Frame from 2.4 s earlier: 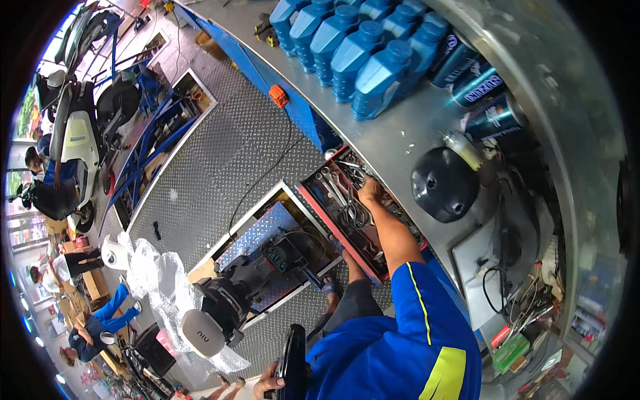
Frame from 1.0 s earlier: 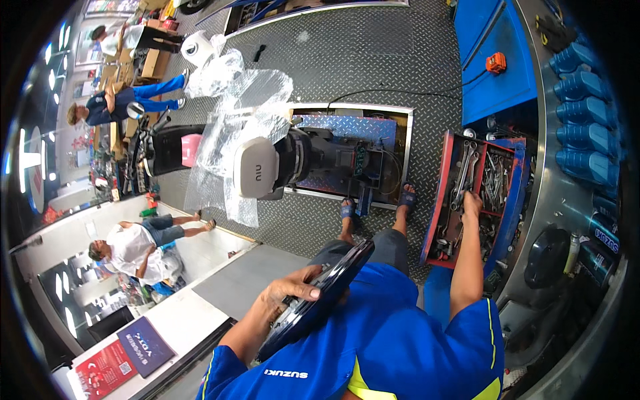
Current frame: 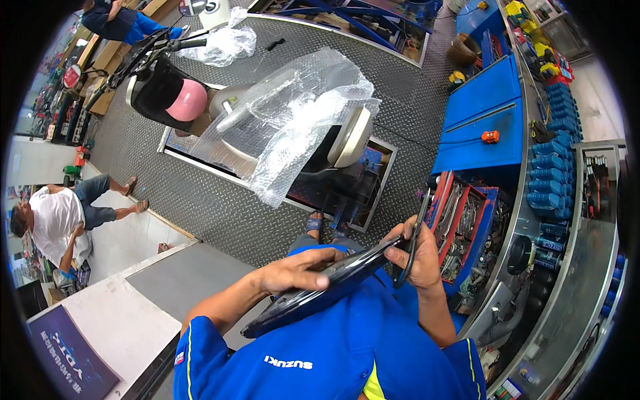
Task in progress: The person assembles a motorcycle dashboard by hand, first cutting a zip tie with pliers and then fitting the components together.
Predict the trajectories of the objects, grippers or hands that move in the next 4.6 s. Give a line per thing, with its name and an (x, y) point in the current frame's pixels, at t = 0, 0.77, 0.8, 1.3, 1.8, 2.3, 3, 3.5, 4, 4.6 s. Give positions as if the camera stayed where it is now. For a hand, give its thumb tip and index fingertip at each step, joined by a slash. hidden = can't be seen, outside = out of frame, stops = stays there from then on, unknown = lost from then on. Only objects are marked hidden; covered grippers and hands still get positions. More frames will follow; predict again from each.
black scooter dashboard panel: (325, 285) (329, 300) (329, 299) (328, 307) (328, 311) (328, 309) (329, 313) (326, 316) (325, 319) (314, 323)
black-handled scissors: (414, 232) (465, 232) (464, 233) (398, 297) (383, 311) (415, 311) (389, 292) (383, 295) (377, 300) (373, 303)
left hand: (328, 279)/(351, 259) (338, 288)/(351, 269) (339, 289)/(352, 269) (342, 298)/(350, 273) (346, 299)/(351, 270) (347, 297)/(347, 268) (352, 299)/(349, 269) (351, 301)/(353, 276) (349, 302)/(353, 284) (344, 321)/(341, 293)
right hand: (385, 250)/(408, 238) (464, 253)/(453, 218) (465, 255)/(450, 219) (405, 297)/(395, 288) (380, 308)/(382, 310) (441, 346)/(406, 294) (413, 328)/(398, 301) (408, 328)/(393, 304) (403, 333)/(388, 307) (406, 336)/(380, 308)

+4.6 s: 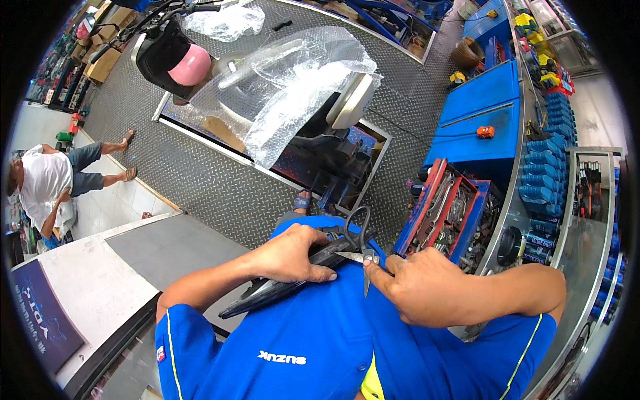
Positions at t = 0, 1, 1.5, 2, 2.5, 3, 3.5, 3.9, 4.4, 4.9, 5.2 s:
black scooter dashboard panel: (298, 280) (283, 279) (284, 280) (284, 278) (285, 280) (285, 280) (284, 279) (283, 280) (284, 282) (293, 261) (292, 261)
black-handled scissors: (367, 256) (347, 245) (347, 245) (353, 244) (350, 244) (348, 247) (347, 244) (345, 245) (345, 249) (371, 174) (340, 176)
left hand: (333, 278)/(330, 250) (321, 257)/(308, 250) (324, 256)/(308, 252) (326, 253)/(311, 250) (326, 254)/(310, 249) (327, 254)/(312, 249) (320, 253)/(303, 249) (321, 255)/(304, 250) (322, 256)/(310, 250) (318, 246)/(310, 236) (316, 245)/(307, 238)
right hand: (402, 297)/(374, 262) (381, 277)/(357, 250) (381, 276)/(356, 250) (384, 278)/(361, 249) (382, 280)/(358, 250) (375, 277)/(355, 252) (375, 279)/(354, 252) (374, 281)/(354, 253) (378, 282)/(354, 254) (365, 194)/(368, 162) (345, 194)/(344, 173)

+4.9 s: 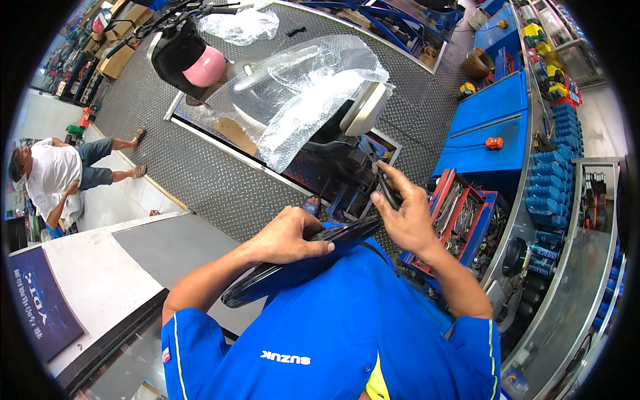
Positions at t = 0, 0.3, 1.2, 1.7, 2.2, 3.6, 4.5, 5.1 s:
black scooter dashboard panel: (303, 263) (301, 263) (291, 270) (298, 266) (301, 265) (312, 271) (312, 273) (347, 292)
black-handled scissors: (382, 180) (351, 182) (336, 192) (346, 193) (341, 262) (342, 278) (362, 259) (340, 229)
left hand: (328, 249)/(320, 240) (326, 248)/(317, 241) (286, 296)/(280, 276) (304, 286)/(289, 276) (307, 286)/(288, 278) (314, 294)/(287, 290) (313, 299)/(289, 290) (305, 309)/(322, 273)
right hand: (376, 199)/(379, 168) (356, 199)/(355, 178) (341, 209)/(339, 185) (351, 239)/(347, 191) (368, 302)/(345, 270) (382, 301)/(345, 281) (397, 285)/(363, 241) (336, 273)/(331, 252)

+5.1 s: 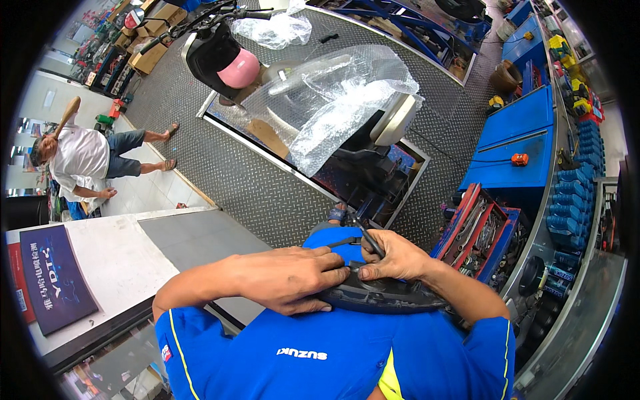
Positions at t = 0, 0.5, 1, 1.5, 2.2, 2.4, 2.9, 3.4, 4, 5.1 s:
black scooter dashboard panel: (365, 295) (364, 288) (365, 294) (373, 277) (366, 246) (341, 223) (368, 232) (324, 228) (189, 207) (137, 129)
black-handled scissors: (364, 234) (360, 237) (354, 240) (371, 234) (422, 196) (455, 232) hidden hidden hidden hidden
left hand: (324, 307)/(343, 275) (345, 295)/(346, 257) (350, 304)/(347, 266) (357, 279)/(329, 212) (285, 190)/(319, 186) (267, 169)/(291, 164) (306, 159)/(335, 161) (222, 186)/(278, 177) (125, 188)/(151, 176) (103, 138)/(115, 122)
right hand: (356, 276)/(353, 256) (358, 276)/(360, 268) (357, 283)/(354, 274) (374, 262)/(374, 265) (419, 214)/(416, 216) (449, 239)/(448, 238) (475, 232)/(475, 232) (368, 277)/(372, 221) (260, 242)/(243, 199) (172, 127)/(173, 127)

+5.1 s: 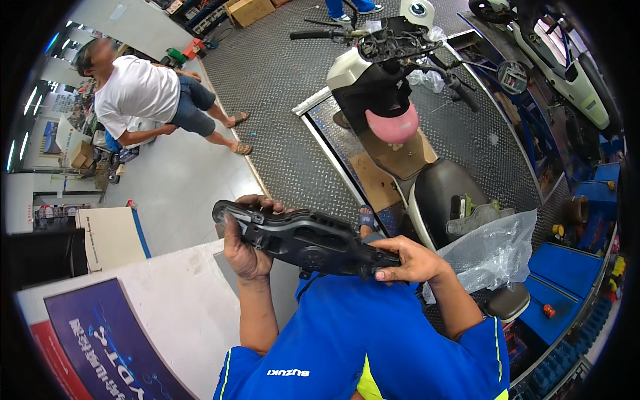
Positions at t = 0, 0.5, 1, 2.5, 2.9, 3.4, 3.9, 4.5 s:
black scooter dashboard panel: (308, 243) (275, 157) (233, 108) (233, 132) (208, 140) (182, 149) (231, 94) (265, 80)
left hand: (222, 215)/(254, 197) (214, 124)/(239, 118) (180, 79)/(205, 80) (218, 134)/(248, 109) (201, 93)/(217, 78) (195, 93)/(211, 84) (208, 88)/(227, 83) (248, 78)/(251, 87)
right hand: (375, 280)/(359, 254) (322, 201)/(321, 186) (275, 159)/(287, 129) (227, 103)/(253, 96) (130, 90)/(139, 76) (112, 120)/(118, 106) (231, 86)/(248, 89) (247, 100)/(269, 86)

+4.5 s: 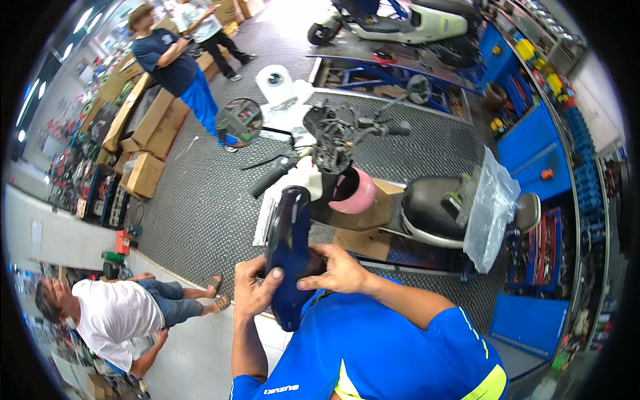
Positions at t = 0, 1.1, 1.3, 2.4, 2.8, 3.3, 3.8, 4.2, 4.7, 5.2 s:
black scooter dashboard panel: (289, 258) (282, 257) (289, 256) (313, 194) (311, 63) (368, 104) (412, 119) (401, 134) (375, 127) (372, 114)
black handlebar housing with wiring: (333, 140) (333, 140) (333, 140) (333, 140) (333, 140) (333, 140) (337, 139) (336, 136) (323, 136) (313, 117)
left hand: (281, 269)/(276, 271) (232, 242)/(229, 229) (216, 256)/(236, 240) (334, 223)/(317, 145) (320, 38)/(305, 44) (377, 74)/(364, 86) (342, 130)/(344, 118) (329, 134)/(331, 130) (310, 133)/(304, 135) (305, 113)/(305, 111)
right hand: (298, 287)/(292, 259) (290, 285)/(288, 261) (301, 279)/(287, 250) (356, 202)/(320, 204) (386, 171)/(370, 174) (364, 133)/(365, 109) (409, 142)/(398, 132) (393, 153)/(387, 143) (371, 142)/(365, 133) (366, 135)/(360, 123)

